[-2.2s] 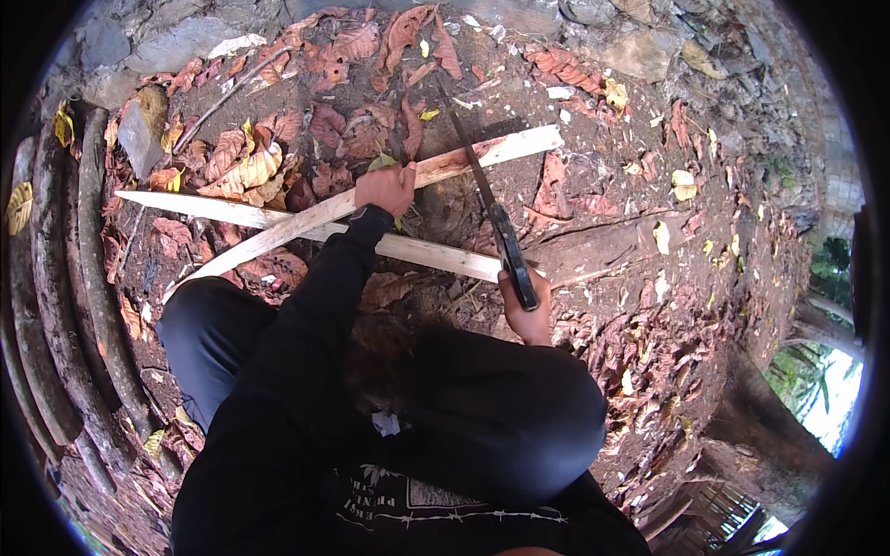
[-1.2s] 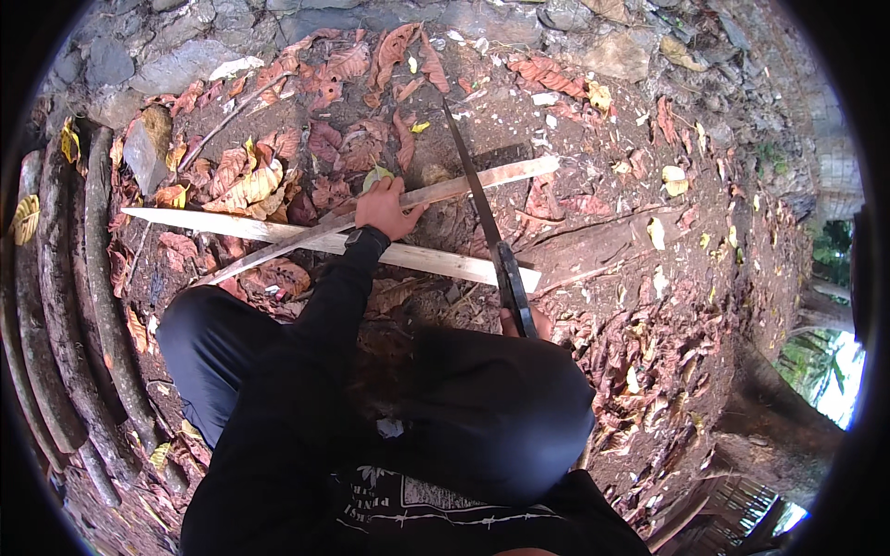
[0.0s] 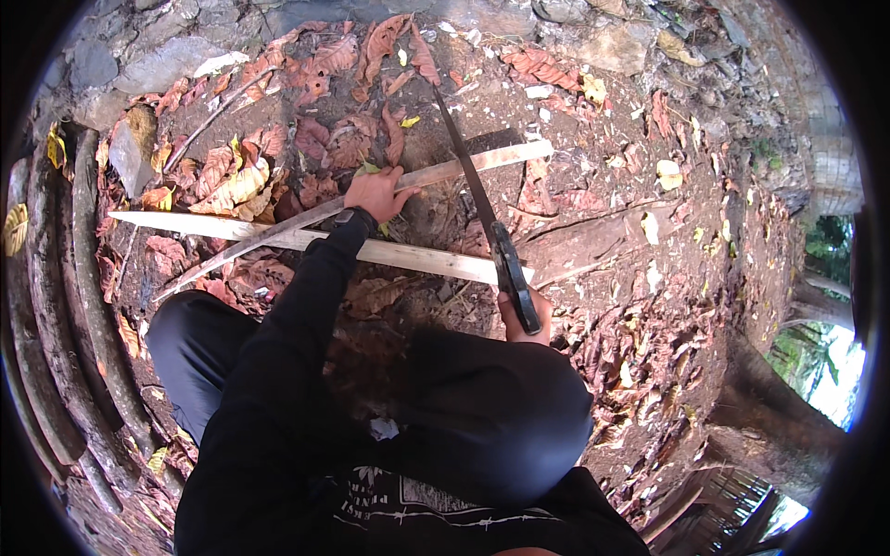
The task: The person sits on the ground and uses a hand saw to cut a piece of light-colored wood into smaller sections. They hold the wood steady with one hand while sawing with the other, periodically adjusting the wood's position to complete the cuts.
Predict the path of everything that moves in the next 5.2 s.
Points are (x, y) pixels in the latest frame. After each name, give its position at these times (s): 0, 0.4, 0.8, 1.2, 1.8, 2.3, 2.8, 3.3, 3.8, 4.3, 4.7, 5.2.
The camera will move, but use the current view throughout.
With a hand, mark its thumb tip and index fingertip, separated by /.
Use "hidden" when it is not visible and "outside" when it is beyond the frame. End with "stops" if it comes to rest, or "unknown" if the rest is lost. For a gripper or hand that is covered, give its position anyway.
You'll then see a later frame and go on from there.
hand saw with black handle: (489, 218) (490, 212) (497, 239) (497, 221) (490, 212) (491, 219) (494, 216) (487, 208) (501, 225) (495, 214) (482, 178) (474, 171)
right hand: (500, 295)/(503, 304) (503, 286)/(506, 298) (512, 317)/(514, 310) (511, 302)/(512, 298) (506, 290)/(508, 294) (509, 299)/(510, 302) (511, 298)/(510, 302) (507, 286)/(511, 290) (518, 303)/(519, 306) (520, 289)/(520, 291) (502, 253)/(503, 259) (493, 249)/(494, 253)

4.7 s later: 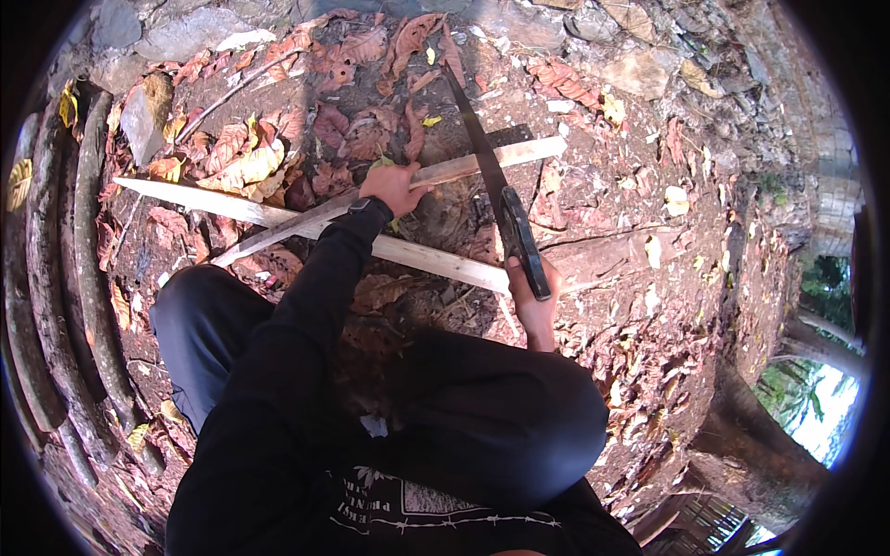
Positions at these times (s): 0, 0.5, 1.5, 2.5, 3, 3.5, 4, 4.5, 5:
hand saw with black handle: (496, 183) (489, 176) (481, 160) (499, 219) (502, 236) (508, 243) (512, 228) (493, 213) (498, 220)
left hand: (428, 188)/(414, 167) (427, 195)/(411, 173) (426, 196)/(410, 176) (423, 197)/(411, 176) (423, 197)/(411, 175) (426, 197)/(413, 174) (422, 186)/(410, 153) (417, 187)/(405, 157) (394, 184)/(402, 160)
right hand: (510, 259)/(509, 266) (500, 255)/(501, 259) (494, 238)/(493, 242) (505, 300)/(508, 305) (510, 319)/(517, 308) (515, 320)/(515, 318) (518, 309)/(519, 313) (503, 290)/(504, 299) (508, 295)/(511, 307)

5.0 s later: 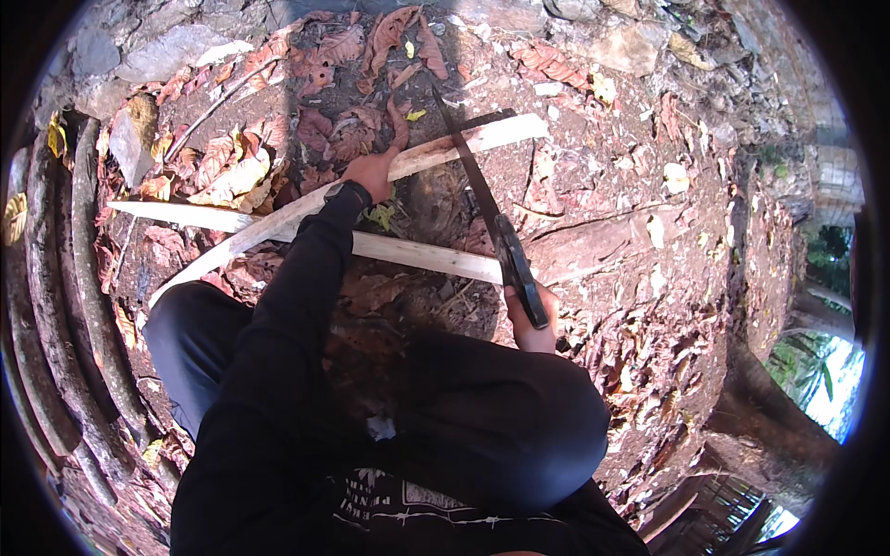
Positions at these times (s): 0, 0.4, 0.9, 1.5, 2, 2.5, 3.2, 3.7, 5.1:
hand saw with black handle: (491, 211) (500, 220) (489, 205) (482, 201) (494, 220) (494, 223) (482, 166) (480, 176) (500, 232)
left hand: (385, 182)/(392, 157) (394, 195)/(400, 171) (416, 184)/(396, 163) (417, 187)/(395, 166) (416, 184)/(398, 165) (416, 184)/(399, 164) (419, 186)/(403, 166) (418, 188)/(401, 168) (421, 198)/(403, 178)
right hand: (506, 288)/(510, 300) (523, 302)/(523, 304) (502, 291)/(504, 300) (495, 282)/(496, 287) (503, 296)/(503, 304) (512, 301)/(515, 313) (496, 249)/(494, 253) (496, 263)/(498, 270) (509, 311)/(510, 317)

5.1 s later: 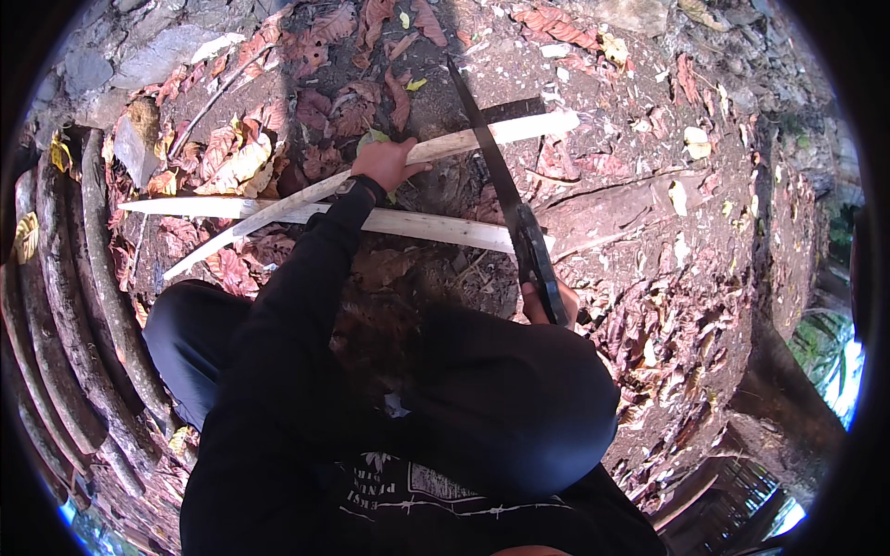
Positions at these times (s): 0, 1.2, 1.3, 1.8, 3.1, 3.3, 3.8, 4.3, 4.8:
hand saw with black handle: (509, 199) (492, 161) (500, 179) (508, 174) (502, 164) (501, 174) (515, 209) (503, 212) (503, 217)
pointed light wooden stake with brown patch: (350, 175) (352, 166) (353, 173) (354, 172) (355, 168) (355, 168) (334, 189) (302, 176) (339, 165)
left hand: (429, 168)/(409, 149) (430, 143)/(408, 146) (436, 146)/(409, 150) (436, 150)/(407, 153) (429, 145)/(404, 146) (431, 152)/(408, 154) (391, 192)/(375, 165) (363, 176)/(346, 155) (404, 132)/(383, 151)
right hand: (522, 282)/(524, 288) (516, 248)/(523, 256) (518, 266)/(525, 275) (532, 256)/(534, 261) (526, 247)/(528, 252) (522, 261)/(525, 266) (531, 288)/(535, 285) (523, 280)/(526, 281) (515, 274)/(518, 277)

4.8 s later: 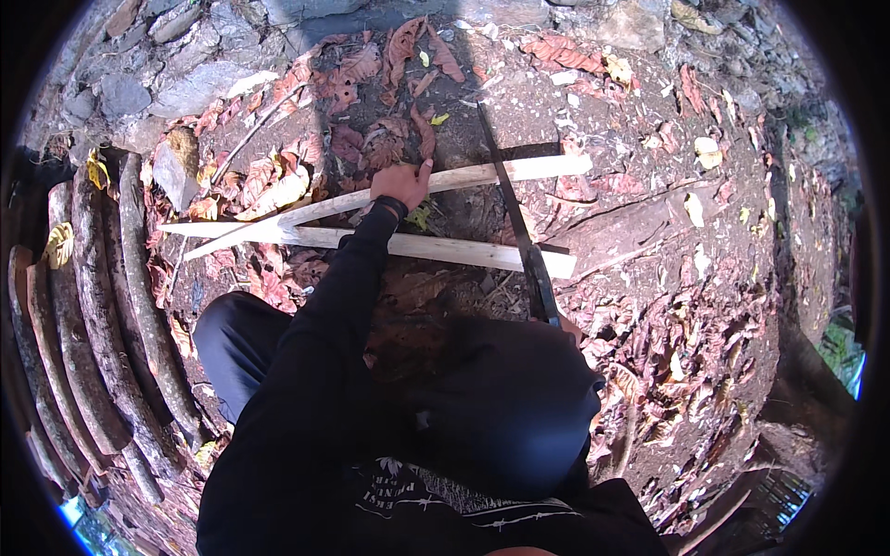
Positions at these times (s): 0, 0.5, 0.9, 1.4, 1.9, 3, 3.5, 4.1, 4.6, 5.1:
hand saw with black handle: (523, 238) (524, 233) (524, 237) (522, 225) (515, 199) (525, 221) (531, 242) (546, 242) (536, 226) (528, 216)
left hand: (430, 164)/(411, 182) (425, 164)/(410, 183) (424, 166)/(408, 184) (445, 193)/(412, 188) (445, 177)/(408, 175) (451, 191)/(420, 185) (454, 194)/(423, 188) (456, 183)/(427, 179) (454, 177)/(420, 174) (454, 175)/(417, 174)
right hand: (536, 290)/(539, 293) (541, 308)/(544, 313) (539, 312)/(542, 319) (534, 304)/(540, 318) (528, 279)/(530, 286) (531, 300)/(535, 301) (532, 316)/(537, 316) (556, 325)/(560, 321) (548, 310)/(549, 307) (539, 298)/(542, 305)

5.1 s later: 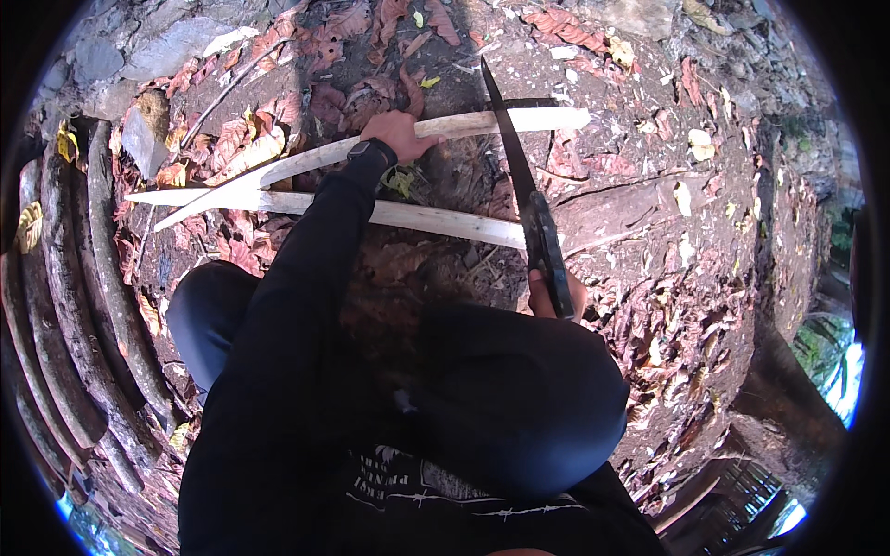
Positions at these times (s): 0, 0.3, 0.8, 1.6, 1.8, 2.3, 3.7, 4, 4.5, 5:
hand saw with black handle: (524, 189) (537, 209) (537, 198) (532, 202) (528, 204) (530, 198) (541, 223) (529, 186) (541, 239) (529, 183)
pointed light wooden stake with brown patch: (359, 143) (361, 143) (372, 152) (368, 171) (362, 171) (366, 160) (358, 158) (355, 159) (374, 168) (366, 166)
left hand: (442, 142)/(402, 139) (444, 144)/(405, 142) (453, 151)/(417, 148) (449, 160)/(415, 156) (442, 160)/(410, 155) (444, 154)/(420, 146) (432, 152)/(410, 146) (419, 146)/(397, 143) (444, 154)/(428, 135) (439, 145)/(424, 127)
right hand: (532, 276)/(535, 284) (551, 291)/(550, 296) (545, 276)/(546, 290) (540, 290)/(543, 290) (535, 295)/(548, 283) (534, 284)/(539, 292) (555, 303)/(556, 300) (554, 275)/(557, 283) (549, 293)/(551, 296) (559, 276)/(563, 286)

